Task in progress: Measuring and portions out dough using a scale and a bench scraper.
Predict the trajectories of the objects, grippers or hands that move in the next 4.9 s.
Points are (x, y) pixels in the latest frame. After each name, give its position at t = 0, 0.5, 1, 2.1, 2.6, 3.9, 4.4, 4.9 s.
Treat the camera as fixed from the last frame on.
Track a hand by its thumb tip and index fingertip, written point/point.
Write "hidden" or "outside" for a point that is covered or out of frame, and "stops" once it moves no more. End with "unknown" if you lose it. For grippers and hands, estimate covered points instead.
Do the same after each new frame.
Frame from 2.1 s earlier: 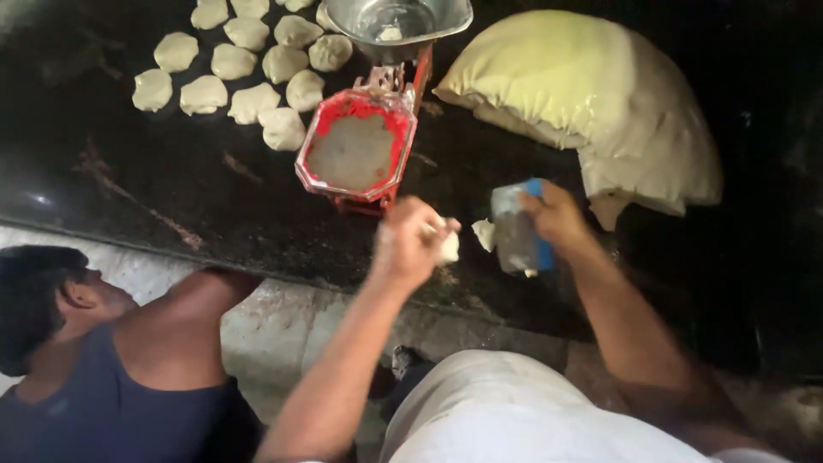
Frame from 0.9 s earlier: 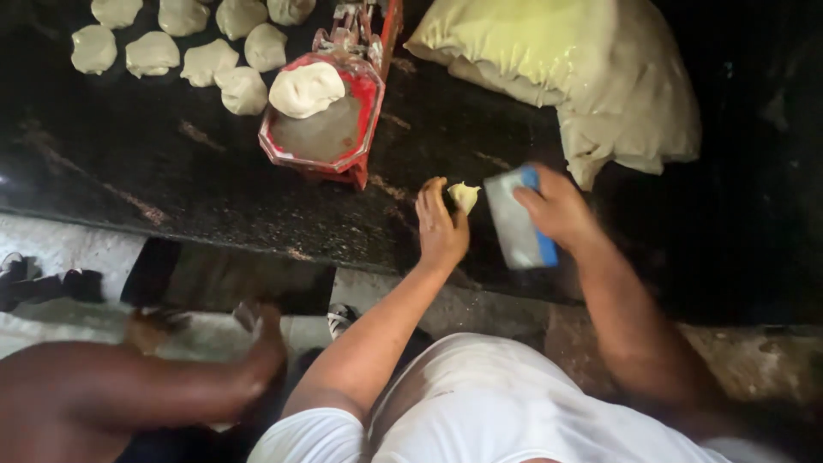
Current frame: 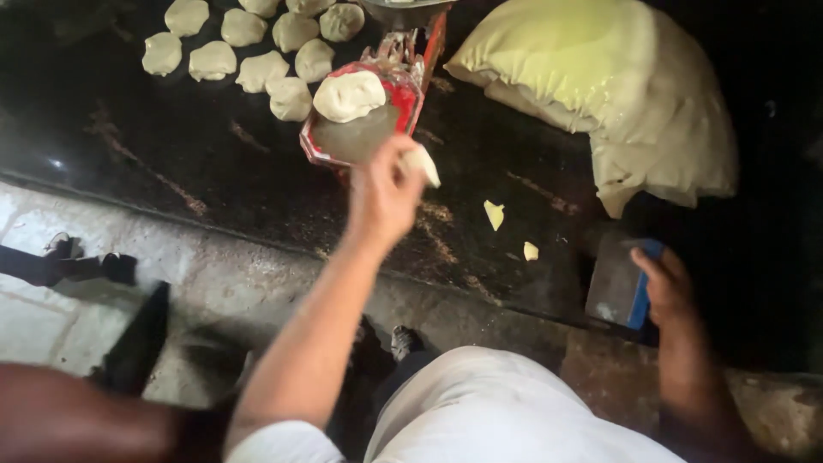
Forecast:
bench scraper with blue handle: (622, 282) (626, 271) (633, 266) (627, 130) (616, 150) (611, 261) (599, 260) (436, 195)
oval dough portion: (348, 96) (364, 104) (287, 130) (289, 139) stops
round dough portion: hidden hidden hidden hidden (606, 172) (375, 125) (470, 177) (440, 242)
left hand: (418, 159)/(412, 151) (365, 106)/(354, 80) (262, 115)/(243, 107) (600, 179)/(616, 156) (591, 195)/(605, 184) (374, 117)/(368, 93) (457, 207)/(463, 193) (439, 271)/(448, 259)
right hand: (640, 249)/(634, 246) (645, 246)/(643, 245) (651, 239)/(650, 236) (629, 132)/(637, 131) (618, 156)/(623, 156) (630, 231)/(627, 234) (603, 228)/(601, 228) (440, 198)/(451, 197)

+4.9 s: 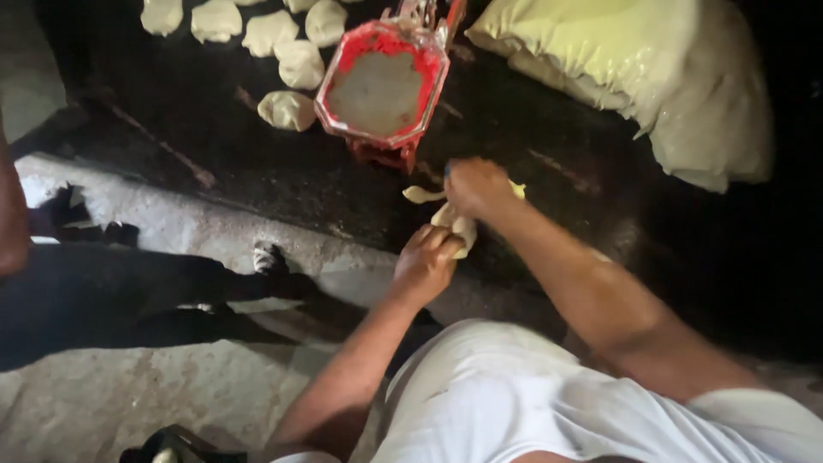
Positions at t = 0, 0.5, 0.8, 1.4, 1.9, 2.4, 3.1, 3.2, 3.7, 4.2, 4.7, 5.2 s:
bench scraper with blue handle: (449, 176) (495, 192) (610, 220) (613, 234) (614, 235) (536, 226) (626, 240) (630, 238) (637, 239) (661, 239) (689, 109) (671, 121)
round dough portion: (454, 226) (428, 217) (443, 205) (409, 92) (409, 92) (409, 92) (410, 82) (408, 95) (263, 7) (286, 77) stops
plump dough portion: hidden hidden hidden hidden hidden hidden hidden hidden hidden hidden (694, 142) (671, 157)
small dough scrap: (518, 190) (518, 190) (518, 190) (518, 190) (541, 224) (517, 228) (540, 216) stops
left hand: (450, 257)/(461, 244) (425, 206)/(421, 189) (435, 174)/(426, 156) (522, 204)/(526, 183) (533, 223)/(532, 218) (519, 238)/(513, 223) (423, 101)/(414, 90) (424, 123)/(424, 112) outside (340, 72)/(331, 56) (530, 199)/(535, 181) (622, 170)/(623, 162)
right hand: (453, 179)/(464, 179) (492, 159)/(496, 160) (622, 188)/(620, 186) (640, 206)/(634, 208) (638, 204)/(631, 205) (524, 193)/(537, 191) (653, 210)/(645, 208) (653, 210)/(647, 208) (662, 221)/(657, 210) (672, 226)/(681, 211) (681, 121)/(692, 123) (675, 125)/(690, 132)

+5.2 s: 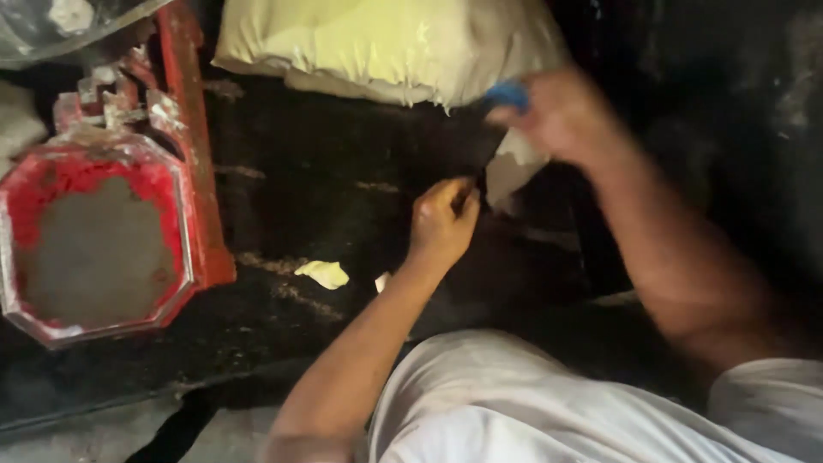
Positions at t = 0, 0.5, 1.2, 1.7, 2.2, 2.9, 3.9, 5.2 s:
bench scraper with blue handle: (499, 116) (512, 168) (560, 206) (559, 223) (464, 147) (535, 205) (371, 219) (537, 209)
plump dough portion: (514, 165) (463, 177) (163, 199) (280, 171) (426, 196) (90, 230) (90, 230) hidden
tapered dough scrap: (324, 273) (324, 273) (324, 273) (324, 273) (324, 273) (324, 273) (375, 266) (375, 252)
left hand: (475, 194)/(471, 183) (486, 170)/(451, 151) (111, 152)/(0, 92) (284, 185)/(298, 166) (436, 195)/(380, 152) (95, 210)/outside (372, 280)/(366, 270) unknown
right hand: (505, 121)/(520, 120) (505, 149)/(498, 140) (567, 192)/(569, 188) (572, 225)/(557, 206) (453, 157)/(467, 149) (539, 187)/(534, 179) (365, 217)/(368, 194) (554, 199)/(542, 181)

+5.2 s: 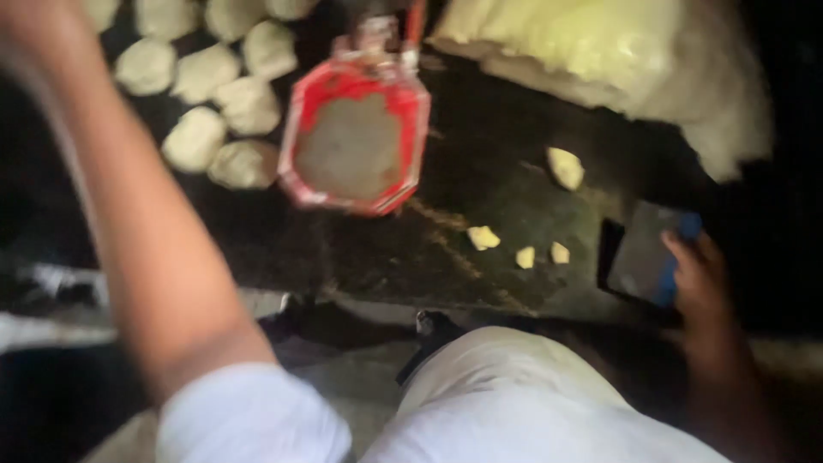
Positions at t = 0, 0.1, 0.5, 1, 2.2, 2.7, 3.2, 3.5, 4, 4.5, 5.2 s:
bench scraper with blue handle: (653, 253) (644, 242) (746, 162) (775, 140) (674, 270) (673, 267) (673, 269) (684, 275) (659, 272) (554, 256) (585, 277)
wedge-shaped dough portion: hidden hidden (741, 185) (735, 187) (410, 173) (410, 173) (410, 173) (410, 173) (410, 173) (410, 173) (400, 165)
tapered dough scrap: (484, 238) (484, 238) (484, 238) (484, 238) hidden (330, 66) (401, 163) (434, 208) (477, 267) (478, 262) hidden
right hand: (676, 249)/(667, 227) (678, 253)/(675, 230) (761, 148)/(766, 139) (744, 155)/(763, 158) (684, 257)/(681, 248) (687, 254)/(678, 251) (695, 256)/(690, 261) (700, 253)/(693, 248) (668, 272)/(664, 253) (546, 240)/(560, 247) (583, 259)/(581, 260)

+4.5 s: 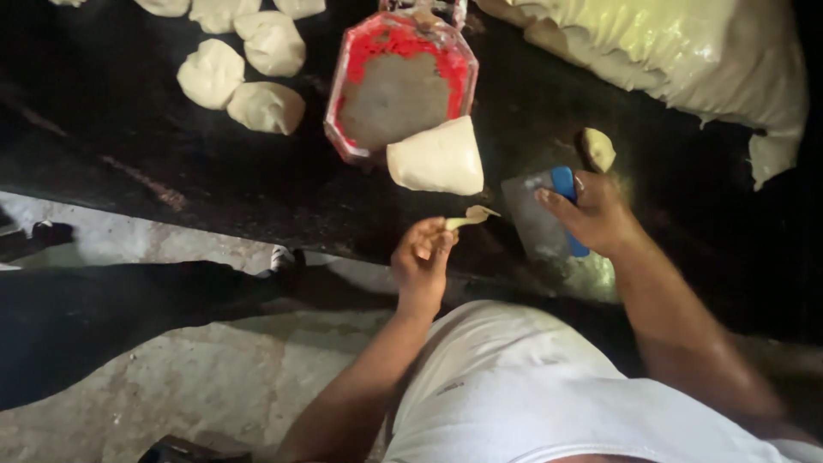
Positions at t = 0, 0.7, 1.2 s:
bench scraper with blue handle: (545, 215) (573, 241) (656, 246)
wedge-shaped dough portion: (436, 158) (401, 74) (392, 83)
left hand: (456, 242)/(447, 226) (404, 58)/(369, 28) (304, 17)/(310, 11)
right hand: (540, 198)/(553, 207) (574, 223)/(571, 224) (664, 230)/(659, 224)

